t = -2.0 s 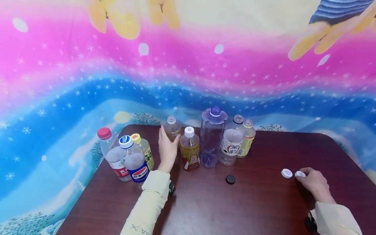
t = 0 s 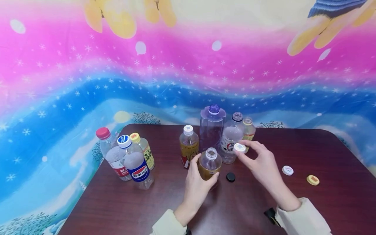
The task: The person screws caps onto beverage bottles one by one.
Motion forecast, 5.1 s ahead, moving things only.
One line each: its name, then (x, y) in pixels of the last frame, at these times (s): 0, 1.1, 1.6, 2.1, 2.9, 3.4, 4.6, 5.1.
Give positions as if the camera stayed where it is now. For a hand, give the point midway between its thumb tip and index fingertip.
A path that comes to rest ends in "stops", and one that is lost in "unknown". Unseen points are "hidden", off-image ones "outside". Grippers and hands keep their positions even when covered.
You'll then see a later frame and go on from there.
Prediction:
white cap with gray print: (239, 148) (220, 149) stops
right hand: (240, 147) (220, 148) (219, 150) stops

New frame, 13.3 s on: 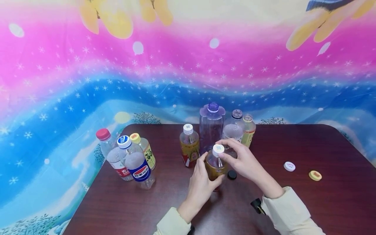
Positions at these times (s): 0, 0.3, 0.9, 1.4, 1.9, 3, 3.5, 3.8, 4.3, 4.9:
small tea bottle with gold and red label: (215, 166) (215, 165) (215, 166) (215, 165) (186, 165) (167, 154) stops
white cap with gray print: (219, 149) (218, 149) (218, 149) (218, 149) (182, 149) (162, 136) stops
left hand: (217, 165) (217, 165) (217, 164) (216, 164) (185, 163) (164, 154) (166, 154) (178, 150) (208, 125) (213, 118)
right hand: (220, 150) (219, 150) (220, 149) (219, 149) (237, 144) (289, 150) (297, 156) (294, 160) (290, 165) (291, 167)

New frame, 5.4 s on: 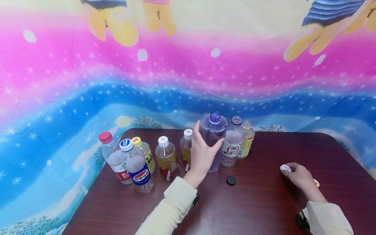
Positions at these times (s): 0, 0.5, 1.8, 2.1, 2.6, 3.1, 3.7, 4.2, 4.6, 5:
tall translucent purple bottle: (212, 142) (208, 161) (212, 169) stops
white cap with red print: (286, 168) (278, 150) (220, 139) (217, 139) (216, 141) stops
left hand: (213, 130) (207, 144) (212, 157) stops
right hand: (288, 169) (281, 149) (220, 139) (218, 139) stops

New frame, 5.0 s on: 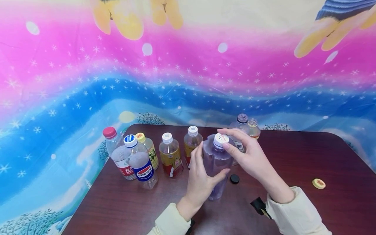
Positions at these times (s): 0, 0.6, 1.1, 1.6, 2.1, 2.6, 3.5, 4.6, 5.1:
tall translucent purple bottle: (216, 167) (216, 167) (216, 167) (216, 167) (214, 153) (218, 141) (218, 134) (219, 134) (217, 137)
white cap with red print: (221, 139) (221, 139) (221, 139) (222, 139) (217, 124) (220, 114) (221, 107) (221, 111) (220, 112)
left hand: (218, 156) (217, 156) (216, 161) (216, 162) (213, 147) (216, 135) (217, 127) (217, 130) (217, 131)
right hand: (221, 138) (222, 138) (222, 138) (224, 139) (255, 142) (249, 165) (233, 180) (236, 181) (240, 180)

